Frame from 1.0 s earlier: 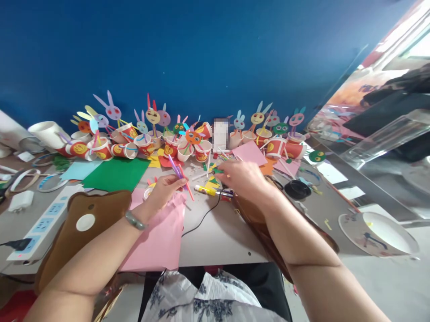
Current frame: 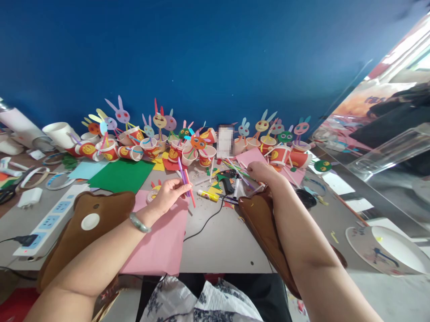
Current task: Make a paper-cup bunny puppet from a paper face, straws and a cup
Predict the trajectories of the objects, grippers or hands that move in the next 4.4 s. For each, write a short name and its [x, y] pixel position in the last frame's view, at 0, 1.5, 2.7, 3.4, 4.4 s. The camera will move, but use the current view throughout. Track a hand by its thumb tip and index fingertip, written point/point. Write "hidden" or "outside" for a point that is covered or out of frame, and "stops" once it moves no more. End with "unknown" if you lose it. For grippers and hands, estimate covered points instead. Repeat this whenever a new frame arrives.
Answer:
short green straw: hidden [248, 157] [184, 176] [187, 179] [190, 175]
left hand: [192, 185]/[190, 190] [194, 183]/[188, 190] [185, 176]/[184, 180] stops
right hand: [251, 175]/[249, 175] [254, 158]/[251, 156] [190, 189]/[191, 193] [186, 199]/[189, 205] [190, 190]/[196, 198]

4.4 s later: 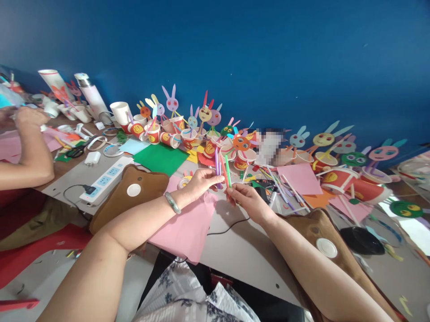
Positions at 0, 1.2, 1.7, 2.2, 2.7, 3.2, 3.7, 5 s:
bundle of short colored straws: [223, 172] [223, 172] [229, 177] [228, 175] [228, 176] [223, 180] [222, 179] [223, 183]
left hand: [228, 177]/[225, 179] [224, 172]/[219, 181] [233, 183]/[233, 194] [235, 186]/[229, 193] [233, 185]/[233, 189] [233, 177]/[229, 186] [231, 176]/[225, 186] [233, 175]/[229, 185]
right hand: [226, 189]/[229, 199] [225, 187]/[224, 197] [222, 191]/[220, 199] [224, 192]/[217, 199] [222, 194]/[219, 201] [221, 195]/[219, 204] [221, 194]/[219, 201] [221, 196]/[217, 204]

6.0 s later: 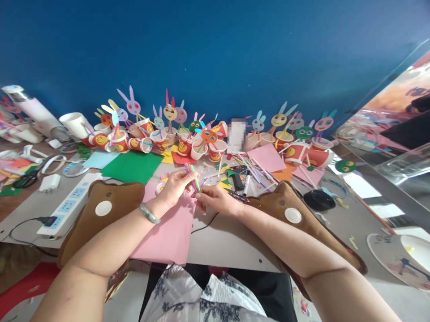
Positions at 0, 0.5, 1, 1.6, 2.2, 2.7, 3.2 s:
bundle of short colored straws: [194, 180] [196, 180] [195, 180] [197, 181] [188, 184] [197, 192] [192, 189]
left hand: [201, 170]/[198, 180] [199, 169]/[203, 174] [197, 171]/[202, 175] [198, 174]/[200, 182] [196, 170]/[192, 177] [204, 180]/[205, 181] [200, 178]/[202, 181]
right hand: [193, 195]/[199, 203] [194, 193]/[200, 202] [193, 195]/[199, 202] [195, 195]/[201, 203] [211, 189]/[215, 191] [224, 166]/[219, 157] [274, 162]/[279, 156]

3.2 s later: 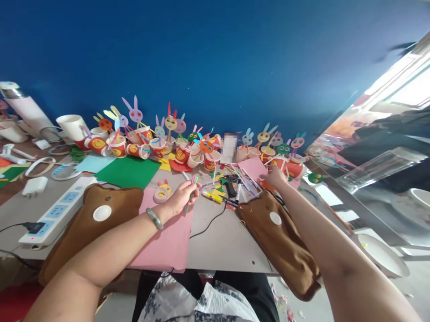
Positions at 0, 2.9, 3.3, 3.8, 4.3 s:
orange paper piece: [266, 184] [268, 168] [264, 166] [263, 165] [259, 169]
right hand: [260, 172]/[264, 168] [264, 182]/[266, 180] [267, 178]/[269, 175] [260, 181]/[261, 178] [259, 174]/[266, 182]

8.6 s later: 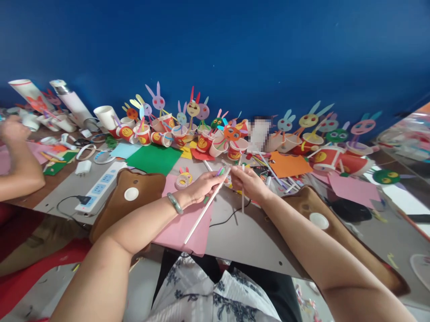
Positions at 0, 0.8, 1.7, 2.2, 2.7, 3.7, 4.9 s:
bundle of short colored straws: [214, 182] [209, 181] [207, 176] [206, 174] [206, 178] stops
long pale pink wrapped straw: [207, 206] [209, 202] [207, 197] [210, 197] [206, 200] [211, 203] [211, 204]
purple wrapped straw: [243, 189] [228, 185] [228, 179] [232, 177] stops
left hand: [230, 176]/[224, 183] [222, 172]/[215, 178] [218, 164]/[213, 176] [217, 165]/[210, 175] [216, 168]/[212, 173] [220, 171]/[218, 175] [220, 172]/[219, 174]
right hand: [231, 166]/[233, 177] [236, 172]/[234, 169] [217, 194]/[213, 194] [222, 197]/[209, 190] [247, 184]/[242, 181] [279, 177]/[275, 174] [277, 166]/[274, 164]

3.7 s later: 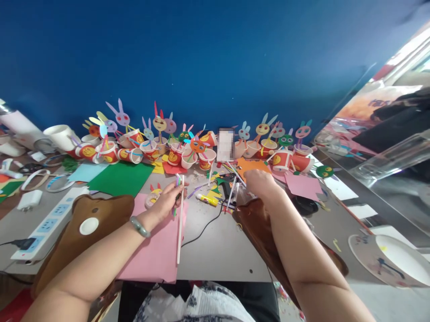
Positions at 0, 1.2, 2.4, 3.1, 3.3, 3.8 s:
short red straw: hidden [235, 162] [232, 152] [192, 187] [191, 192] [197, 182]
right hand: [244, 182]/[241, 179] [244, 170]/[241, 168] [232, 140]/[234, 149] [192, 187]/[190, 191] [191, 189]/[190, 194] [197, 181]/[202, 184]

